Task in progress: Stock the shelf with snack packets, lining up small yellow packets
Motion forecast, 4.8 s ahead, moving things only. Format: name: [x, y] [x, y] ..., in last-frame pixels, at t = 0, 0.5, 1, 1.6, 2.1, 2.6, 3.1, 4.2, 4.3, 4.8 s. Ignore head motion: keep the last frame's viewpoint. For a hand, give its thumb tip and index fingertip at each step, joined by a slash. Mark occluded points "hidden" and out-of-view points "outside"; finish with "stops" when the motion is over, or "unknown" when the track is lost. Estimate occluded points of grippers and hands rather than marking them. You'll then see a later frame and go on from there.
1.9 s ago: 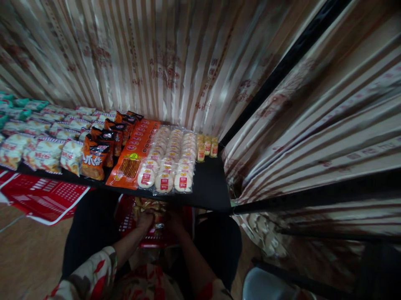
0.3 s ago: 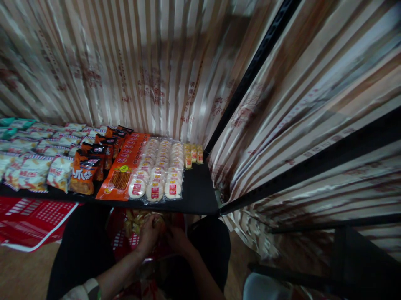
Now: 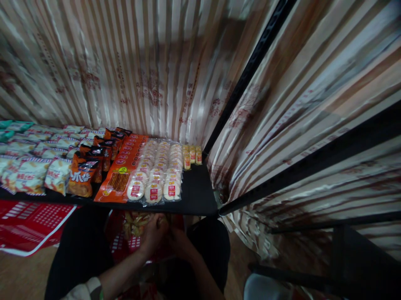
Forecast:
small yellow snack packet: [162, 222] [171, 220] [184, 210] [193, 198] [196, 189] [198, 182] [200, 171] [196, 160] stops
left hand: [163, 222]/[166, 218] [173, 218]/[176, 215] [184, 207]/[186, 203] [192, 194]/[194, 191] [192, 188]/[193, 181] [195, 182]/[194, 175] [198, 177]/[200, 170] [194, 172]/[195, 166] stops
right hand: [165, 237]/[160, 229] [170, 235]/[167, 231] [183, 224]/[181, 222] [190, 208]/[191, 208] [198, 199]/[196, 196] [199, 188]/[199, 183] [201, 178]/[201, 173] [197, 167]/[200, 161] stops

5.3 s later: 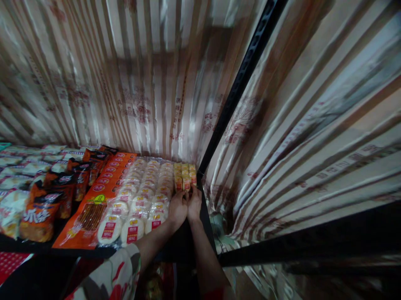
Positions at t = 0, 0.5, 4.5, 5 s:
left hand: [183, 201]/[188, 194] [180, 224]/[186, 213] unknown
right hand: [189, 192]/[190, 184] [187, 212]/[185, 203] [163, 278]/[159, 286] [159, 277]/[155, 280]

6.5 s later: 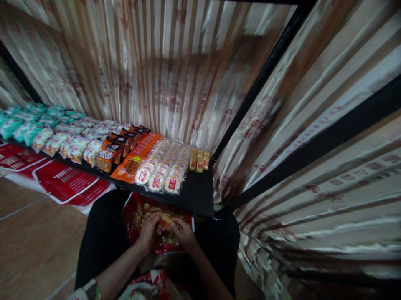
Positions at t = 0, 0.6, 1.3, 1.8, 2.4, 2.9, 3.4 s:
small yellow snack packet: [165, 219] [178, 206] [192, 187] [196, 183] [195, 176] [193, 169] [193, 169]
left hand: [163, 216]/[163, 215] [176, 196]/[174, 202] [192, 186]/[190, 188] [192, 186]/[196, 187] [192, 183]/[192, 178] [194, 176]/[193, 173] [193, 174]/[193, 172]
right hand: [171, 222]/[167, 221] [187, 198]/[185, 196] [196, 184]/[199, 182] [197, 181]/[200, 179] [197, 175]/[200, 171] unknown

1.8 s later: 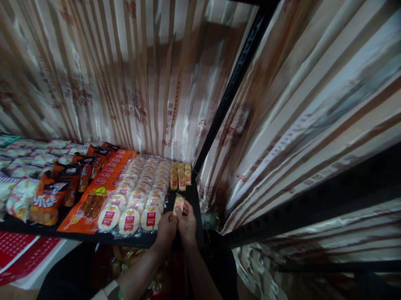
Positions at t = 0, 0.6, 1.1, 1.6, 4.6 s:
small yellow snack packet: [179, 204] [177, 195] [174, 187] stops
left hand: [174, 216]/[179, 214] [173, 211]/[173, 202] [175, 201]/[174, 195] [173, 199]/[173, 194] unknown
right hand: [179, 207]/[182, 201] [179, 198]/[181, 191] unknown

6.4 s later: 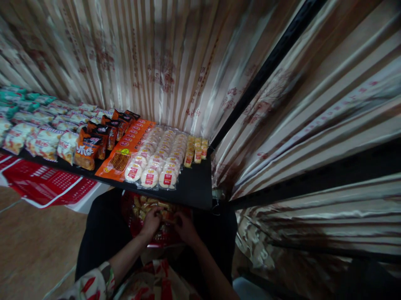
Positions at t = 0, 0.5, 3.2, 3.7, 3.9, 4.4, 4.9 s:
small yellow snack packet: [168, 217] [168, 219] hidden [201, 156] [199, 157] stops
left hand: [159, 216]/[163, 208] [163, 215]/[167, 212] [193, 167]/[192, 161] [193, 169]/[192, 163] stops

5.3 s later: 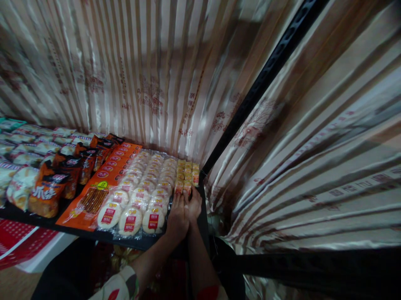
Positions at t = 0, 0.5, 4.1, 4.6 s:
left hand: [184, 207]/[186, 194] [183, 219]/[185, 208] [132, 290]/[129, 285] [136, 283]/[134, 281]
right hand: [186, 192]/[191, 186] [191, 198]/[194, 191] [136, 264]/[138, 257] [135, 267]/[136, 261]

